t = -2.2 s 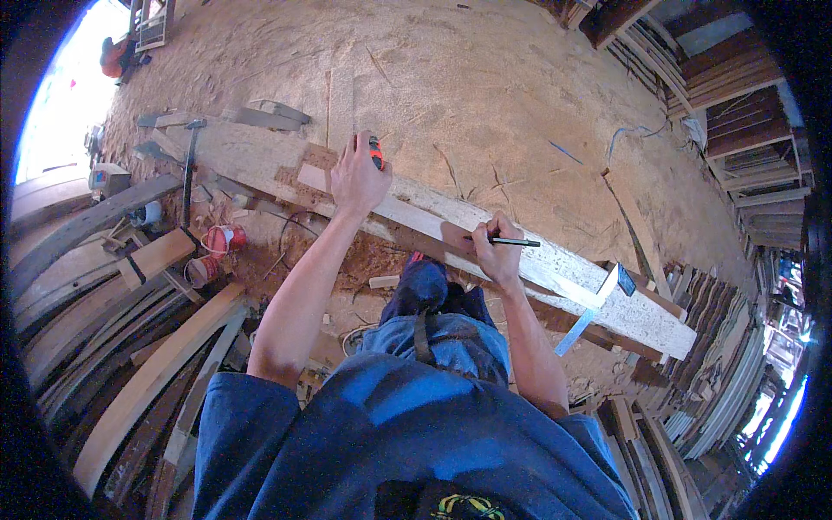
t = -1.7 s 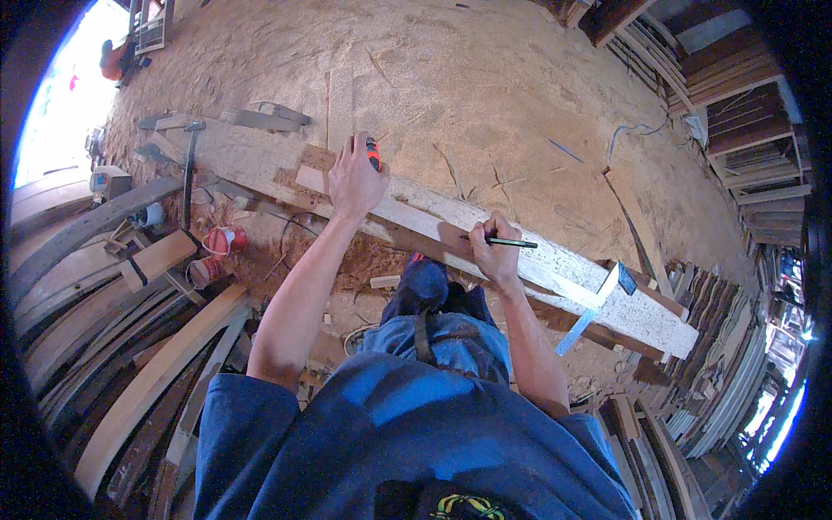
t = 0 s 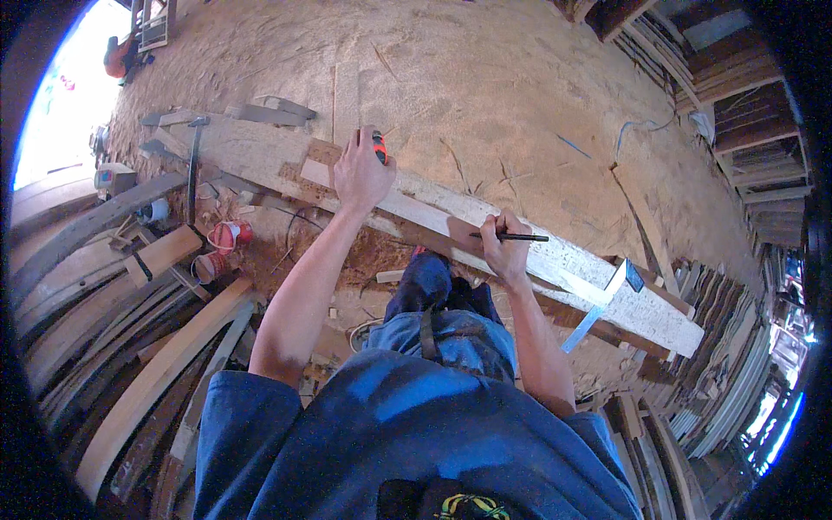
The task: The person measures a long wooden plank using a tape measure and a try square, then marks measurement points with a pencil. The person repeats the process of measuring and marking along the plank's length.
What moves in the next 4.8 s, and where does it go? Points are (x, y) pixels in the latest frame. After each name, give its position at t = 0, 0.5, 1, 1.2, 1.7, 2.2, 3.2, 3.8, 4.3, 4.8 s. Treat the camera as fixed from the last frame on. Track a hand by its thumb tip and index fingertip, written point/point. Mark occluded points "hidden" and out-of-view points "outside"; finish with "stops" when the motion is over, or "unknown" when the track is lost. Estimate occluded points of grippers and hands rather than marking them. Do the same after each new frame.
red and black tape measure: (378, 147) (378, 147) (379, 147) (380, 148) (380, 147) (376, 145) (464, 335) (374, 237) (388, 207) (390, 201)
black marking pencil: (512, 237) (512, 236) (512, 237) (511, 236) (511, 236) (519, 232) hidden (625, 326) (602, 296) (599, 291)
left hand: (385, 157)/(371, 131) (385, 158)/(370, 132) (385, 158)/(371, 131) (385, 159)/(371, 131) (386, 158)/(371, 131) (385, 159)/(370, 131) (478, 355)/(467, 303) (348, 233)/(344, 224) (352, 204)/(349, 199) (350, 201)/(344, 195)
right hand: (486, 216)/(498, 235) (487, 217)/(497, 232) (485, 217)/(496, 233) (483, 218)/(494, 234) (482, 219)/(494, 233) (491, 215)/(500, 232) (482, 332)/(487, 312) (602, 324)/(608, 323) (591, 300)/(598, 306) (589, 296)/(598, 301)

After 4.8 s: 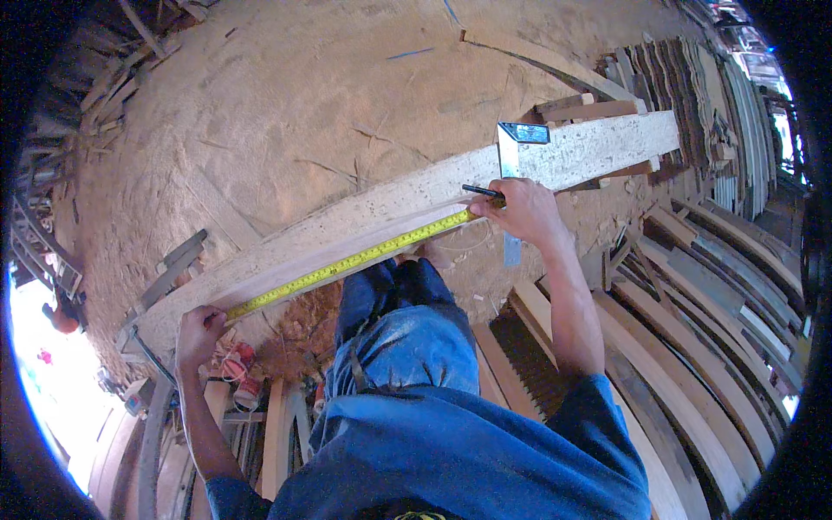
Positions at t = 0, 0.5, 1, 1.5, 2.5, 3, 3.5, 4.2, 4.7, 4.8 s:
red and black tape measure: (214, 318) (213, 313) (213, 313) (213, 311) (187, 333) (177, 332) (194, 318) (211, 312) (199, 320) (199, 320)
black marking pencil: (484, 191) (483, 190) (484, 191) (484, 190) (500, 184) (506, 180) (525, 175) (531, 174) (473, 130) (412, 136)
left hand: (222, 318)/(219, 314) (219, 314)/(217, 312) (219, 314)/(217, 312) (220, 313)/(218, 311) (204, 326)/(198, 329) (194, 323)/(190, 323) (198, 320)/(198, 318) stops
right hand: (473, 209)/(496, 198) (472, 209)/(496, 201) (472, 208)/(497, 202) (472, 209)/(497, 202) (489, 201)/(508, 181) (496, 198)/(512, 182) (516, 188)/(532, 184) (517, 189)/(532, 187) (451, 137)/(469, 129) (384, 150)/(394, 158)

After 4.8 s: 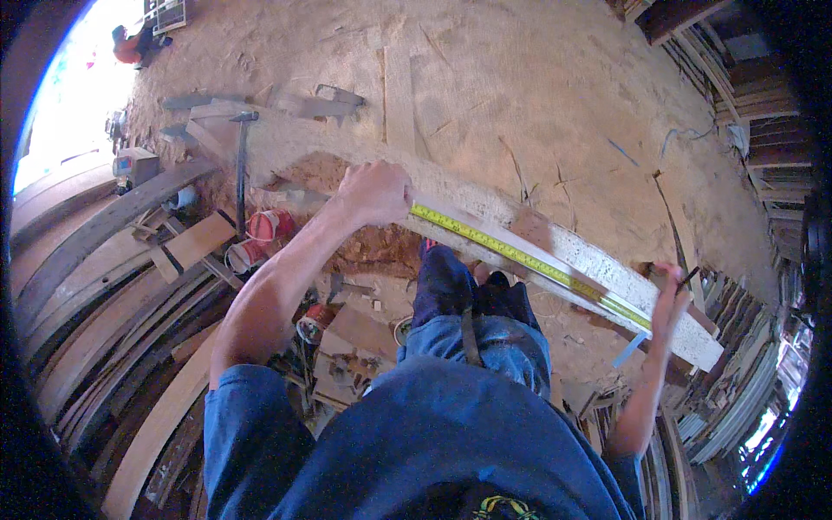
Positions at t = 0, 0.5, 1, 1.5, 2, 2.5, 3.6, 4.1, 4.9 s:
red and black tape measure: (406, 203) (411, 208) (412, 209) (413, 208) (414, 208) (413, 208) (412, 207) (412, 207) (350, 199)
black marking pencil: (685, 279) (503, 223) (509, 233) (509, 234) (510, 234) (508, 234) (504, 233) (503, 233) (635, 347)
left hand: (401, 197)/(396, 197) (405, 196)/(395, 194) (405, 197)/(394, 199) (401, 203)/(393, 198) (402, 198)/(400, 200) (402, 202)/(392, 199) (402, 198)/(398, 200) (400, 202)/(393, 198) (367, 200)/(360, 205)
right hand: (670, 269)/(660, 271) (469, 203)/(482, 222) (481, 207)/(498, 230) (481, 209)/(497, 230) (480, 208)/(496, 230) (480, 209)/(495, 230) (472, 209)/(487, 229) (473, 208)/(488, 227) (647, 330)/(630, 335)

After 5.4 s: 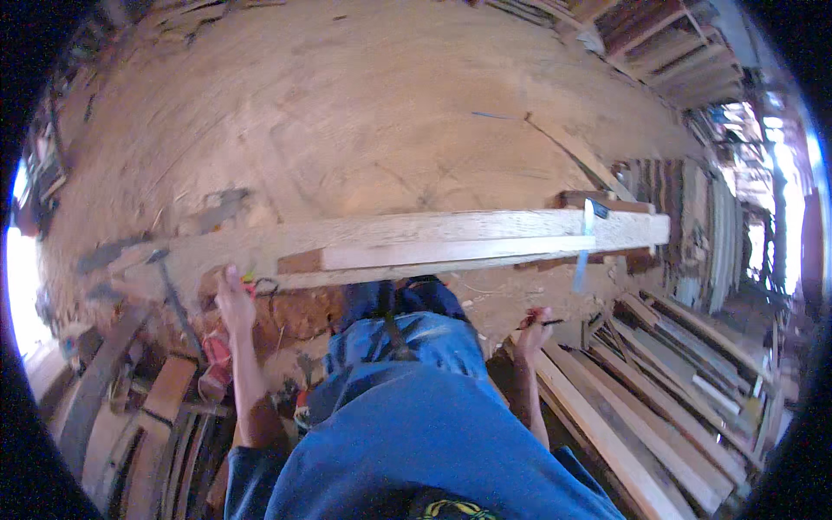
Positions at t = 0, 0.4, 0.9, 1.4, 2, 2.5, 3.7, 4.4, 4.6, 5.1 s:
black marking pencil: (543, 324) (582, 287) (593, 274) (612, 253) (514, 220) (422, 196) (397, 210) (378, 163) (350, 223) (358, 244)
steel try square with black handle: (586, 237) (587, 238) (581, 229) (543, 192) (385, 315) (400, 293) (382, 297) stops
left hand: (233, 270)/(232, 271) (241, 254)/(221, 241) (304, 277)/(270, 276) (505, 267)/(432, 227) (491, 357)/(440, 342) (482, 240)/(440, 254) (437, 216)/(389, 226) stops
right hand: (544, 308)/(533, 310) (562, 284)/(574, 283) (577, 275)/(585, 268) (594, 263)/(589, 268) (509, 324)/(484, 282) (428, 227)/(422, 230) (402, 223)/(389, 231) (369, 169)/(373, 182) (349, 230)/(351, 229) (357, 254)/(356, 248)

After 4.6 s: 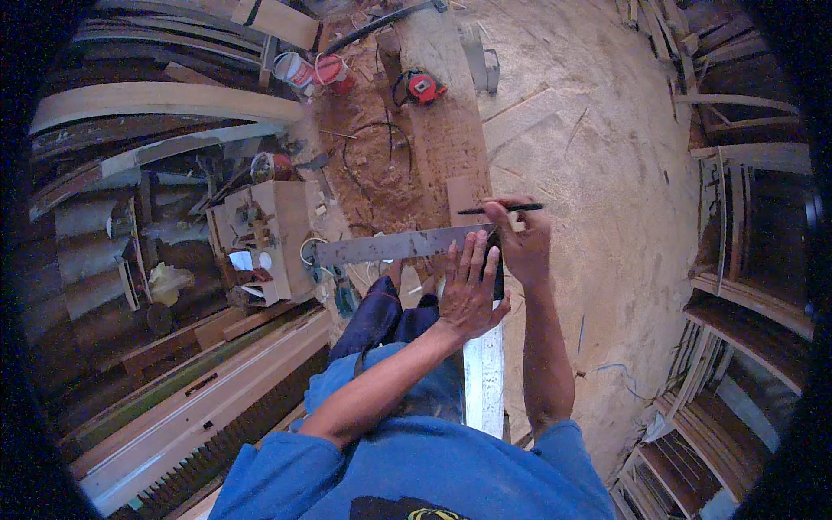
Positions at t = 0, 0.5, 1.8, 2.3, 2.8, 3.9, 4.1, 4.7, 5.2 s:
black marking pencil: (502, 208) (481, 218) (500, 251) (489, 215) (484, 220) hidden hidden (424, 352) (426, 354)
steel try square with black handle: (413, 243) (413, 243) (416, 237) (410, 236) (410, 236) (580, 282) (479, 217) (440, 149) (440, 160)
narrow pale wooden plank: (474, 351) (474, 351) (474, 351) (474, 351) (474, 351) (473, 313) (477, 288) (485, 291) (485, 291)
left hand: (508, 292)/(492, 246) (505, 294)/(492, 249) (500, 292)/(489, 241) (505, 290)/(491, 243) (506, 287)/(493, 242) (438, 225)/(456, 209) (492, 152)/(505, 168) (454, 165)/(459, 165) (451, 169)/(457, 175)
right hand: (495, 207)/(494, 209) (471, 217)/(477, 216) (489, 264)/(480, 249) (479, 212)/(479, 207) (475, 217)/(479, 218) (527, 336)/(540, 332) (400, 297)/(432, 292) (435, 327)/(425, 317) (441, 337)/(428, 317)

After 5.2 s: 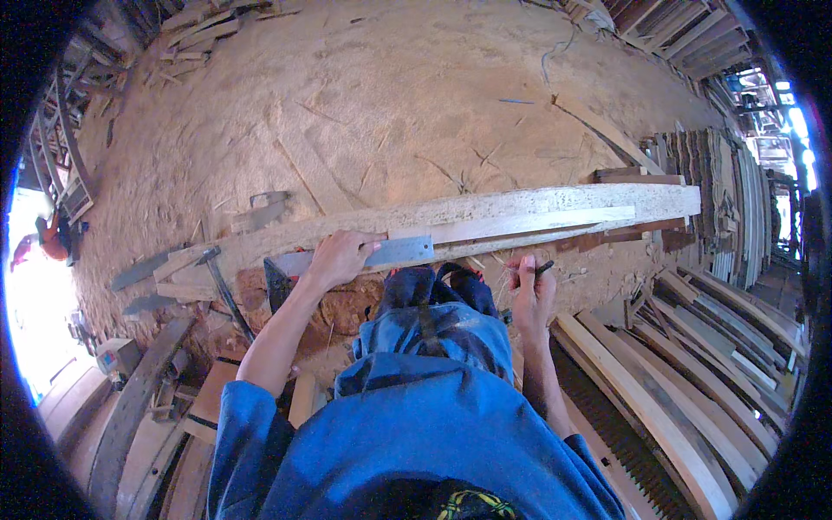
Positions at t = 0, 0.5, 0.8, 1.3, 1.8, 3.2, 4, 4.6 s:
black marking pencil: (541, 269) (478, 223) (471, 215) (459, 218) (443, 225) (448, 315) (448, 183) (440, 195)
steel try square with black handle: (368, 255) (369, 256) (372, 255) (374, 255) (371, 256) (325, 279) (420, 281) (419, 279)
left hand: (377, 246)/(381, 239) (374, 247)/(378, 240) (375, 248)/(383, 239) (377, 248)/(382, 240) (379, 247)/(380, 242) (260, 226)/(265, 236) (476, 208)/(433, 207) (469, 205)/(427, 202)
right hand: (526, 257)/(509, 267) (453, 211)/(454, 222) (444, 203)/(445, 206) (427, 213)/(440, 221) (412, 220)/(432, 229) (434, 307)/(412, 289) (453, 209)/(449, 214) (444, 212)/(437, 221)

